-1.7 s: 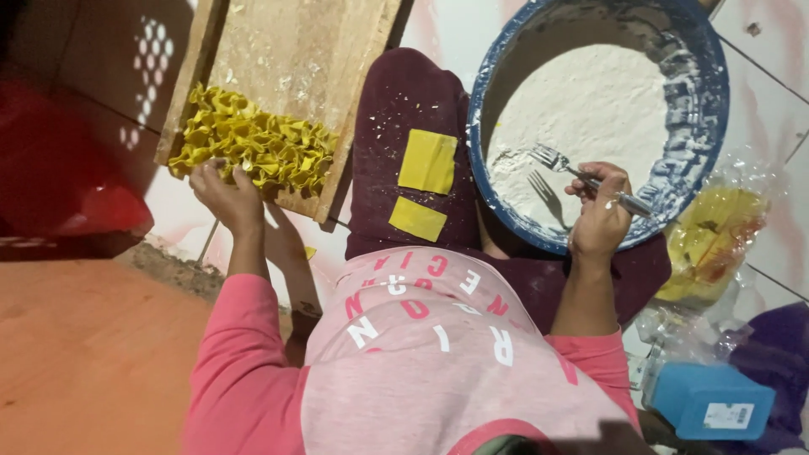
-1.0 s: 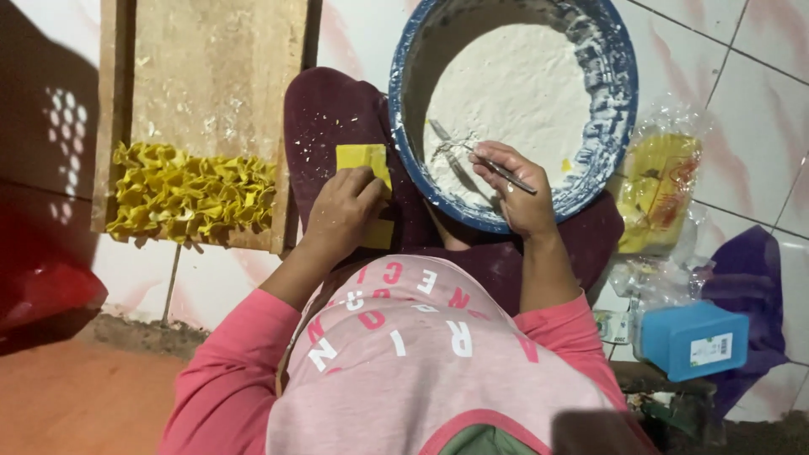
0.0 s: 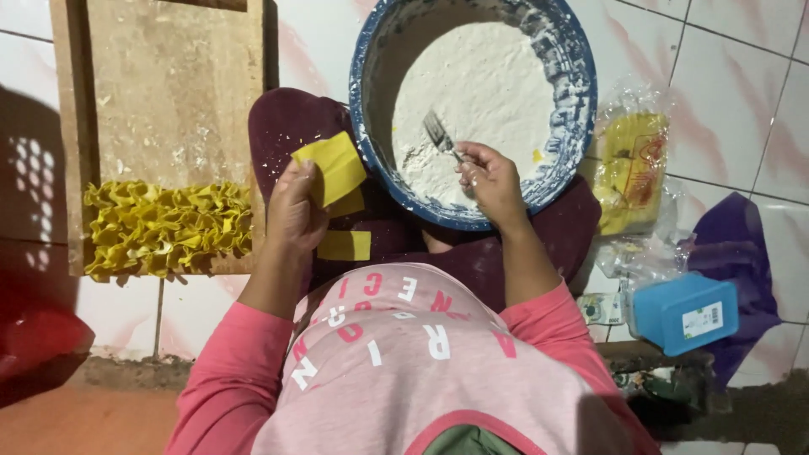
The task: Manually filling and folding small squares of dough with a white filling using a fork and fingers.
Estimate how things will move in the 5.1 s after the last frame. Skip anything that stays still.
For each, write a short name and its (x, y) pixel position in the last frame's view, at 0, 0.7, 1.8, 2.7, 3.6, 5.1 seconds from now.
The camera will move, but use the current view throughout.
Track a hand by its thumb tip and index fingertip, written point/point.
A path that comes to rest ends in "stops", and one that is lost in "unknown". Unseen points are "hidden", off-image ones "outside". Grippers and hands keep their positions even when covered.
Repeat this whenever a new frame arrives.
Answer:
metal fork: (450, 148) (433, 160) (423, 184) (420, 175) (421, 175) (410, 155)
yellow dough square: (331, 168) (343, 171) (341, 171) (341, 170) (342, 171) (376, 149)
left hand: (310, 170)/(313, 169) (324, 161)/(337, 144) (323, 160)/(335, 143) (321, 161)/(334, 143) (323, 161)/(335, 143) (358, 128)/(381, 121)
right hand: (463, 168)/(458, 147) (451, 167)/(437, 164) (434, 187)/(427, 181) (430, 180)/(424, 174) (434, 180)/(427, 176) (422, 161)/(418, 155)

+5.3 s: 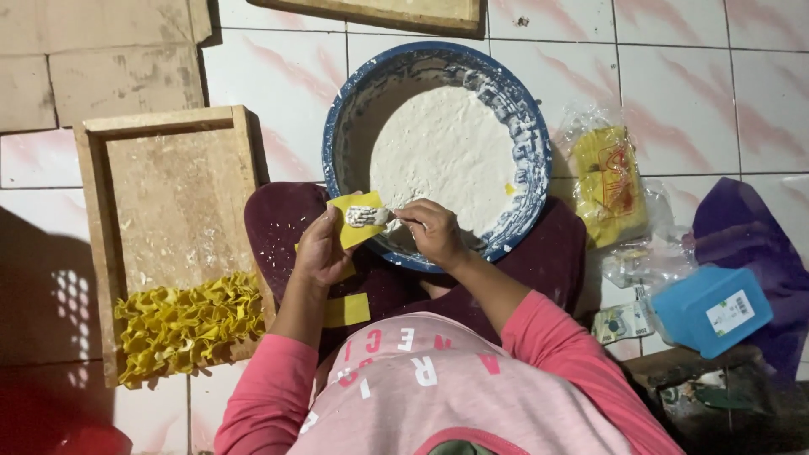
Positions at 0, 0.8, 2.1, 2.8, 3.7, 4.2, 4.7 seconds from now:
metal fork: (384, 217) (390, 210) (390, 252) (414, 229) (406, 253) (400, 253) (413, 216)
yellow dough square: (358, 217) (351, 214) (381, 237) (383, 232) (389, 240) stops
left hand: (336, 208)/(355, 196) (327, 207)/(348, 194) (370, 226)/(391, 232) (379, 239)/(391, 221) (396, 246)/(397, 229) (392, 243)/(396, 228) (382, 238)/(386, 225)
right hand: (399, 217)/(394, 214) (410, 210)/(404, 206) (394, 250)/(392, 240) (406, 225)/(402, 223) (402, 241)/(392, 242) (400, 240)/(398, 245) (408, 222)/(410, 224)

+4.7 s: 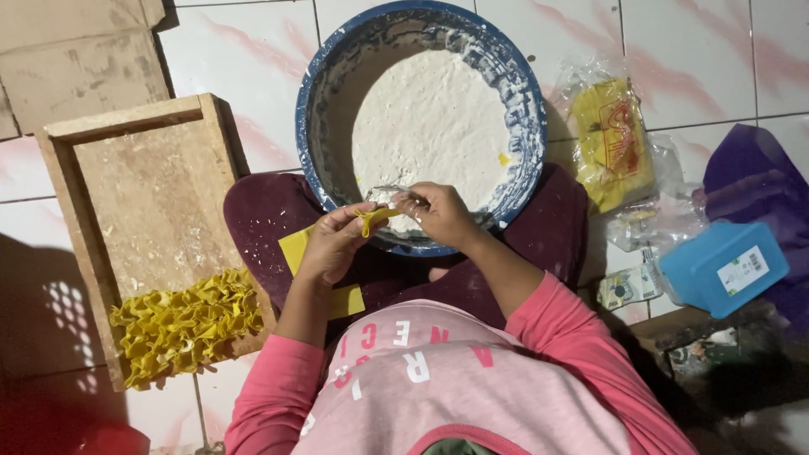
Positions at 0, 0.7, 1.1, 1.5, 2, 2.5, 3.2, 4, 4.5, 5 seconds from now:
metal fork: (397, 193) (401, 191) (403, 192) (395, 208) (384, 221) (401, 203) (395, 206) (396, 196) (421, 203) (406, 217)
yellow dough square: (375, 219) (376, 220) (382, 216) (389, 217) (385, 229) (256, 280) (219, 353) hidden hidden hidden
left hand: (367, 219)/(372, 204) (370, 220)/(372, 208) (377, 221)/(372, 206) (384, 230)/(384, 204) (390, 235)/(386, 221) (254, 283)/(248, 277) (230, 347)/(226, 352) (244, 306)/(238, 299) (328, 261)/(325, 262) (267, 251)/(276, 241)
right hand: (392, 200)/(396, 202) (390, 223)/(392, 213) (381, 221)/(386, 206) (390, 215)/(391, 217) (381, 227)/(388, 226) (399, 216)/(387, 218) (394, 220)/(388, 222) (410, 204)/(403, 197) (437, 208)/(428, 201) (426, 215)/(415, 214)

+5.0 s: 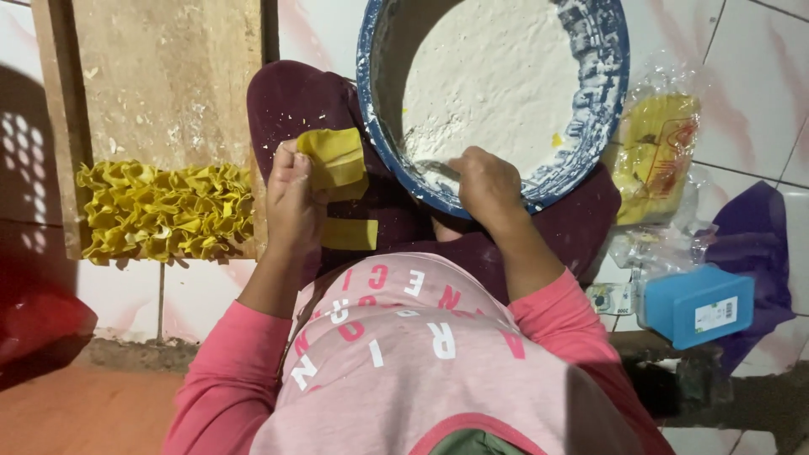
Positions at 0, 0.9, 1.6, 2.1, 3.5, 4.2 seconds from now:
metal fork: (442, 167) (448, 160) (450, 182) (434, 156) (428, 194) (423, 191)
yellow dough square: (332, 158) (350, 153) (350, 151) (377, 145) (416, 163) (398, 196)
left hand: (303, 155)/(314, 147) (341, 145)/(348, 137) (341, 144)/(350, 138) (357, 139)/(371, 130) (395, 152)/(414, 163) (393, 158)/(422, 162)
right hand: (465, 171)/(452, 167) (472, 173)/(462, 171) (462, 182)/(456, 180) (449, 174)/(442, 164) (429, 181)/(428, 171) (417, 188)/(421, 184)

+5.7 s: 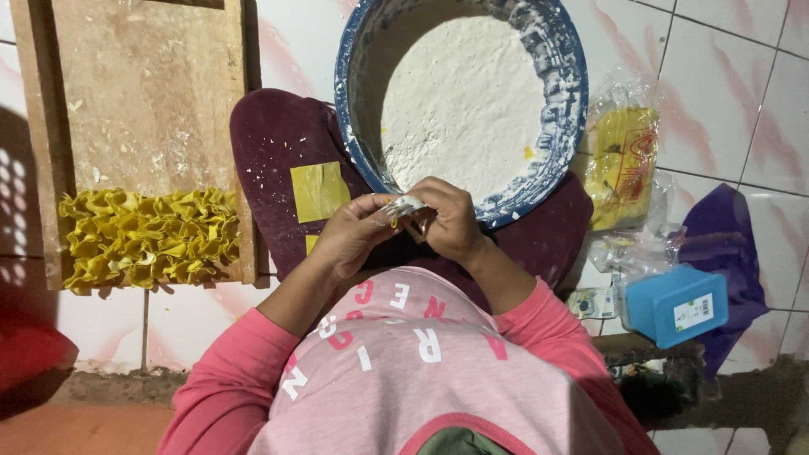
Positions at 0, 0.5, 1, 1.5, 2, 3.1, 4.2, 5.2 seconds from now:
metal fork: (401, 210) (430, 184) (422, 179) (424, 189) (399, 198) (415, 185) (421, 184) (420, 161)
yellow dough square: (393, 215) (397, 206) (397, 197) (404, 192) (386, 208) (206, 272) hidden hidden
wooden tray: (142, 134) (142, 134) (142, 134) (142, 134) (142, 134) (142, 134) (138, 146) (167, 125)
left hand: (395, 210)/(399, 201) (388, 204)/(392, 194) (390, 199)/(389, 183) (403, 214)/(409, 187) (386, 215)/(388, 192) (227, 277)/(218, 276) (233, 184)/(227, 169) (248, 200)/(254, 194)
right hand: (397, 205)/(401, 206) (412, 194)/(417, 202) (390, 217)/(404, 189) (416, 194)/(413, 191) (411, 202)/(400, 199) (409, 194)/(407, 201) (413, 190)/(417, 194) (436, 176)/(427, 165)

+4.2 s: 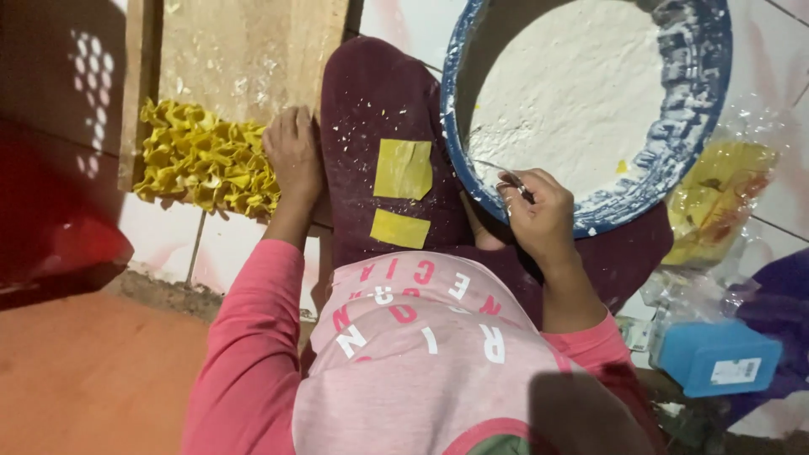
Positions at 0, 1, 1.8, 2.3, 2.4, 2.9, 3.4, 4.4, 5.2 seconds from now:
metal fork: (509, 178) (509, 150) (508, 149) (504, 152) (504, 154) (502, 155) (518, 158) (512, 179) (509, 198)
yellow dough square: (403, 168) (403, 168) (403, 168) (403, 168) (403, 168) (403, 168) (417, 167) (425, 146) (405, 148)
wooden tray: (234, 70) (261, 53) (250, 41) (254, 40) (252, 45) (255, 52) (267, 24) stops
left hand: (308, 127)/(306, 111) (317, 146)/(323, 140) (322, 150)/(322, 149) (334, 161)/(328, 146) (332, 162)/(328, 147) (322, 136)/(316, 139) (413, 184)/(415, 162) (421, 141)/(418, 148) (395, 131)/(402, 133)
right hand: (499, 182)/(502, 187) (522, 171)/(515, 157) (515, 167)/(513, 156) (511, 173)/(511, 160) (509, 174)/(509, 161) (507, 172)/(504, 163) (536, 182)/(526, 166) (527, 195)/(518, 190) (527, 207)/(515, 214)

